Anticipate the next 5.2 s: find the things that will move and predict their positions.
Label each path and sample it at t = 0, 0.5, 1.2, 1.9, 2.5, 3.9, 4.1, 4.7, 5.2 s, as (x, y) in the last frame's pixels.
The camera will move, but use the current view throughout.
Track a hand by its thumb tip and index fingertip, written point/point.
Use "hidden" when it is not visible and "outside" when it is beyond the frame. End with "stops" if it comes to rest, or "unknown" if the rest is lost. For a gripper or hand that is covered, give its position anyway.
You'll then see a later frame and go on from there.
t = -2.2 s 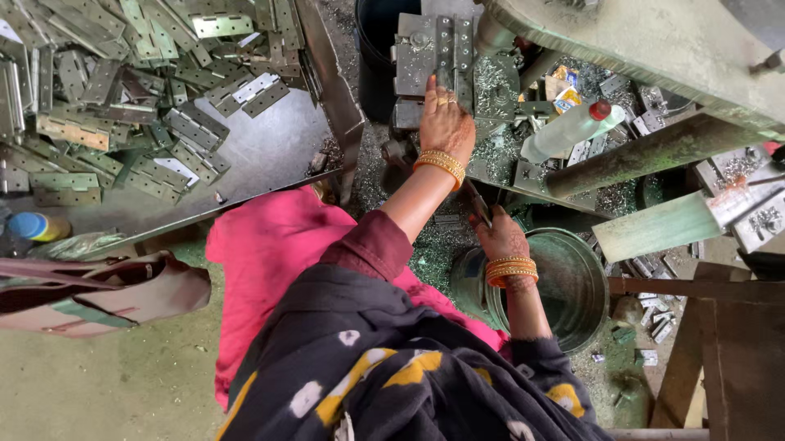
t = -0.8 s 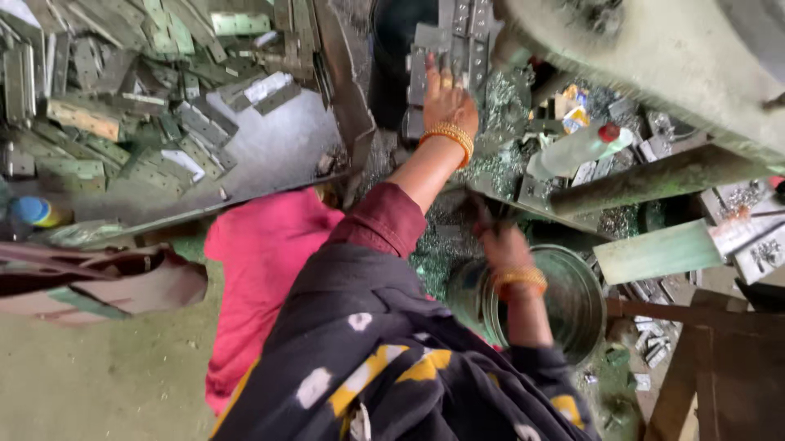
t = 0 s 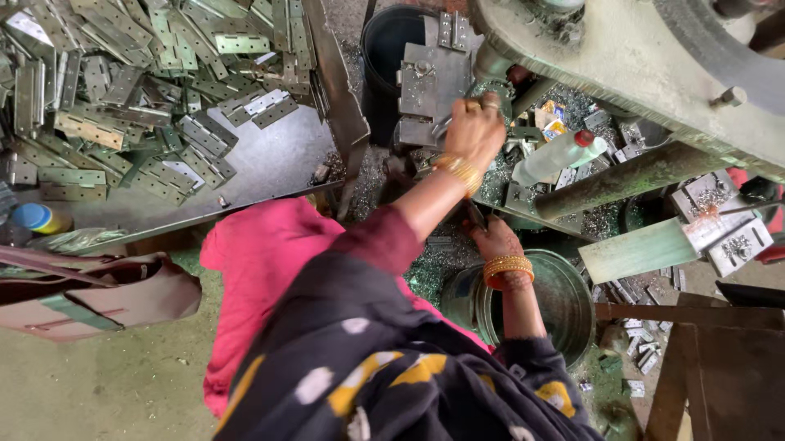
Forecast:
bent metal lever handle: (475, 214) (478, 213) (470, 232) (461, 242) (502, 217) (483, 221) (480, 220) (473, 221) (465, 225)
steel hinge: (488, 96) (455, 112) (455, 104) (446, 83) (459, 80) (459, 80) (459, 80) (452, 73) (452, 46)
shiny steel hinge: (270, 107) (270, 107) (270, 107) (270, 107) (272, 102) (464, 131) (457, 130) (448, 117) (452, 91)
left hand: (477, 125)/(479, 122) (459, 142)/(453, 143) (454, 129)/(446, 133) (450, 120)/(441, 116) (288, 130)/(276, 125) (466, 156)/(461, 144) (474, 163)/(459, 156) (449, 143)/(445, 148) (447, 126)/(442, 129)
right hand: (469, 228)/(479, 225) (467, 224)/(487, 227) (469, 238)/(479, 241) (463, 242)/(474, 247) (533, 188)/(545, 185) (493, 218)/(506, 213) (479, 218)/(499, 207) (470, 241)/(473, 243) (469, 241)/(479, 243)

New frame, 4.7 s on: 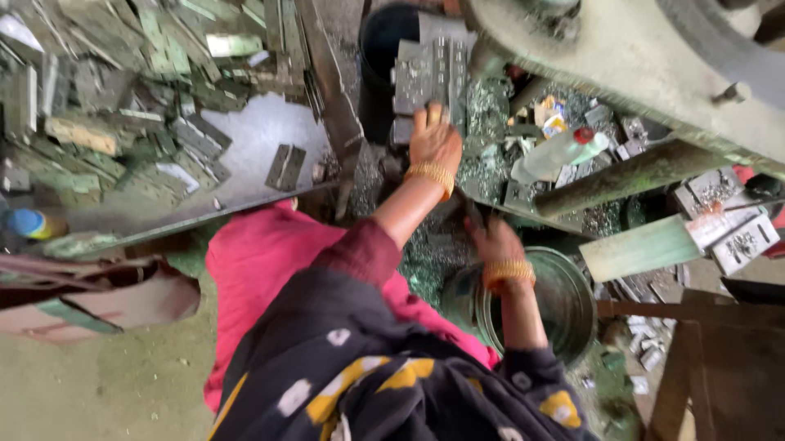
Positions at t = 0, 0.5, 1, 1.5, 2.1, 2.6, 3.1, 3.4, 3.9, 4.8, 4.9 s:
bent metal lever handle: (473, 216) (466, 220) (467, 231) (471, 218) (477, 213) (462, 233) (466, 227) (463, 235) (464, 223) (478, 229) (480, 223)
steel hinge: (450, 65) (451, 37) (452, 34) (447, 30) hidden hidden hidden hidden hidden hidden hidden
shiny steel hinge: (446, 110) (450, 84) (449, 84) (445, 79) (449, 22) stops
steel hinge: hidden hidden hidden hidden (457, 107) (445, 107) (451, 97) (447, 91) (434, 75) (453, 69) (453, 69)
left hand: (448, 137)/(444, 142) (446, 120)/(441, 122) (452, 122)/(444, 119) (449, 130)/(446, 119) (470, 139)/(457, 138) (451, 128)/(453, 129) (450, 127)/(446, 123) (446, 123)/(439, 123) (433, 109)/(432, 109) (287, 159)/(273, 147) (287, 160)/(277, 147)
right hand: (470, 236)/(473, 238) (469, 236)/(480, 238) (467, 241)/(470, 240) (467, 237)/(478, 238) (472, 223)/(486, 219) (464, 241)/(475, 240) (464, 241)/(469, 243) (471, 238)/(476, 237) stops

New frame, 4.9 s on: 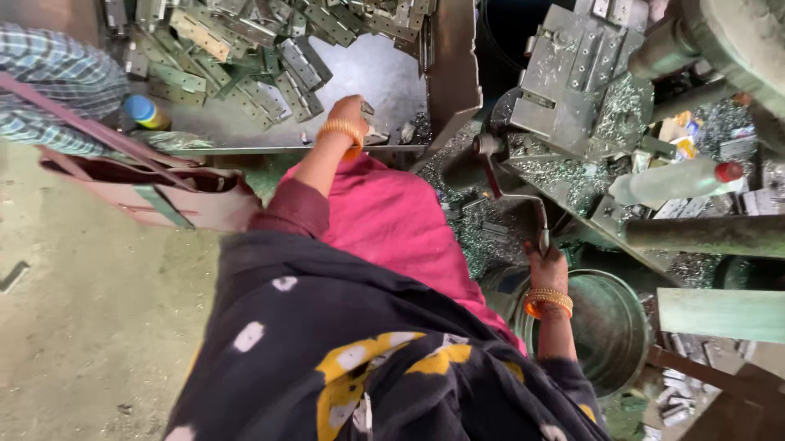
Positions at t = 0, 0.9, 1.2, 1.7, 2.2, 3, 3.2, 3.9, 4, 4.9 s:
bent metal lever handle: (543, 238) (551, 225) (525, 246) (540, 239) (542, 228) (543, 232) (541, 232) (554, 231) (543, 236) (528, 251)
steel hinge: (595, 59) (595, 59) (584, 68) (591, 60) (597, 35) hidden hidden hidden hidden hidden
dark steel hinge: (370, 125) (557, 129) (558, 121) (564, 112) (573, 86) hidden hidden hidden hidden hidden
steel hinge: hidden hidden hidden hidden hidden hidden (553, 156) (567, 111) (572, 105) (559, 106)
left hand: (367, 118)/(361, 102) (546, 155)/(539, 148) (545, 151)/(536, 148) (553, 137)/(551, 135) (547, 134)/(539, 126) (543, 151)/(543, 130) (540, 169)/(557, 161) (558, 151)/(546, 151) (557, 144)/(547, 146) (542, 144)/(536, 145)
right hand: (525, 245)/(533, 252) (534, 240)/(550, 253) (521, 252)/(528, 256) (528, 247)/(535, 254) (526, 249)/(529, 249) (532, 242)/(543, 245) (533, 240)/(543, 242) (538, 242)/(553, 240) (533, 247)/(546, 245) (525, 249)/(530, 253)

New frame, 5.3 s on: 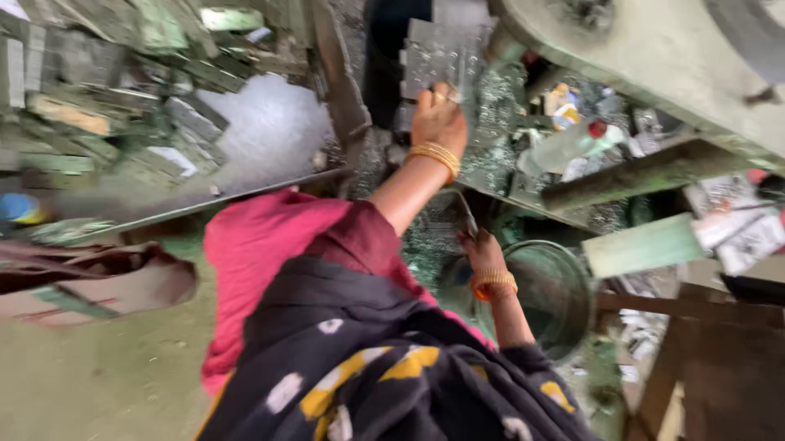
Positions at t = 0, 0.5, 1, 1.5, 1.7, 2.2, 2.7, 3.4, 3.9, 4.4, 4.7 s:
bent metal lever handle: (471, 224) (475, 216) (476, 229) (481, 230) (479, 228) (477, 256) (479, 216) (477, 247) (480, 208) (466, 224) (477, 208)
steel hinge: (459, 78) (446, 72) (458, 66) (458, 66) (458, 66) (458, 66) (458, 66) (458, 66) (458, 66) (462, 39) (461, 29)
steel hinge: hidden hidden (231, 147) (252, 125) (244, 138) (370, 184) (454, 169) (458, 129) (458, 100) (456, 87) (455, 78)
left hand: (452, 115)/(444, 115) (433, 100)/(429, 90) (246, 166)/(237, 160) (243, 139)/(238, 130) (239, 149)/(232, 139) (380, 190)/(374, 180) (454, 181)/(444, 173) (445, 127)/(440, 106) (452, 133)/(444, 136) (455, 120)/(449, 116) (451, 120)/(441, 123)
right hand: (467, 235)/(474, 233) (468, 238)/(474, 239) (468, 239)/(479, 243) (478, 244)/(480, 244) (474, 238)/(484, 241) (385, 210)/(389, 168) (460, 204)/(460, 181) (474, 226)/(484, 206) (474, 228)/(486, 220) (470, 240)/(479, 240) (470, 243)/(476, 239)

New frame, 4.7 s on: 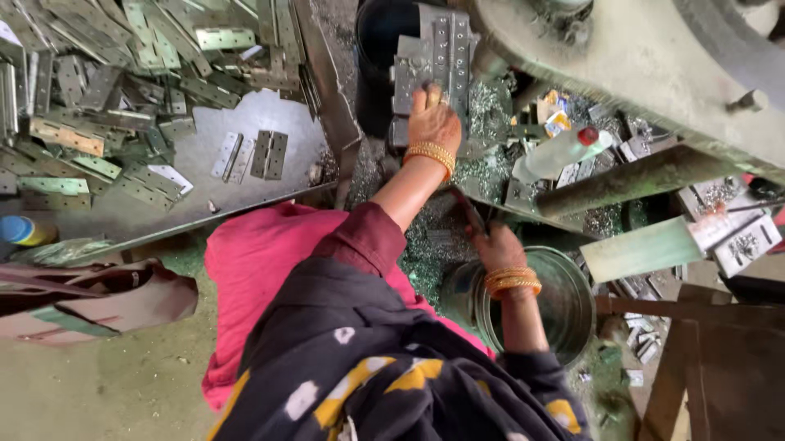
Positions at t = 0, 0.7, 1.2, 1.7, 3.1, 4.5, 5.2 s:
bent metal lever handle: (475, 217) (473, 230) (473, 221) (474, 221) (467, 229) (467, 236) (479, 213)
steel hinge: (450, 44) (453, 19) hidden hidden hidden hidden hidden
steel hinge: (448, 91) (452, 73) hidden hidden hidden hidden hidden
steel hinge: hidden hidden (469, 113) (448, 110) (447, 78) stops
dark steel hinge: (269, 154) (269, 154) (269, 154) (269, 154) (269, 154) (417, 131) (451, 120)
left hand: (445, 132)/(435, 135) (442, 119)/(441, 117) (469, 139)/(462, 133) (451, 151)/(445, 153) (454, 119)/(449, 111) (404, 158)/(402, 150) (457, 154)/(445, 154)
right hand: (469, 251)/(475, 248) (465, 244)/(472, 242) (465, 235)/(473, 232) (466, 239)/(480, 240) (471, 249)/(476, 253) (462, 248)/(471, 249) (468, 220)/(488, 222)

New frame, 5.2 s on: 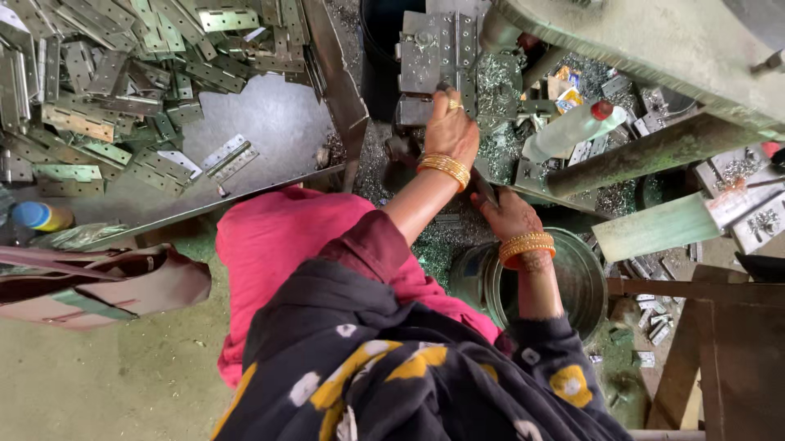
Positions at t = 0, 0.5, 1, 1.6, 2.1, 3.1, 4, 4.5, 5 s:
bent metal lever handle: (483, 189) (474, 216) (478, 216) (476, 215) (471, 208) (475, 200) (477, 206) stops
steel hinge: (456, 43) (458, 39) (460, 31) (456, 15) hidden hidden hidden hidden hidden
dark steel hinge: (454, 93) (456, 90) (457, 82) (455, 59) (451, 44) hidden hidden hidden hidden
shiny steel hinge: hidden hidden hidden hidden hidden (453, 117) (455, 85) (449, 85) (458, 82)
left hand: (460, 128)/(448, 129) (460, 128)/(448, 126) (459, 118)/(450, 120) (459, 105)/(452, 95) (455, 101)/(452, 86) (443, 143)/(443, 127) (457, 124)/(448, 127) stops
right hand: (472, 197)/(493, 199) (474, 222)/(483, 222) (472, 227)/(477, 226) (476, 221)/(485, 222) (476, 223)/(485, 225) (484, 217)/(497, 201) (479, 218)/(487, 205) (477, 213)/(488, 214) (472, 217)/(482, 215)

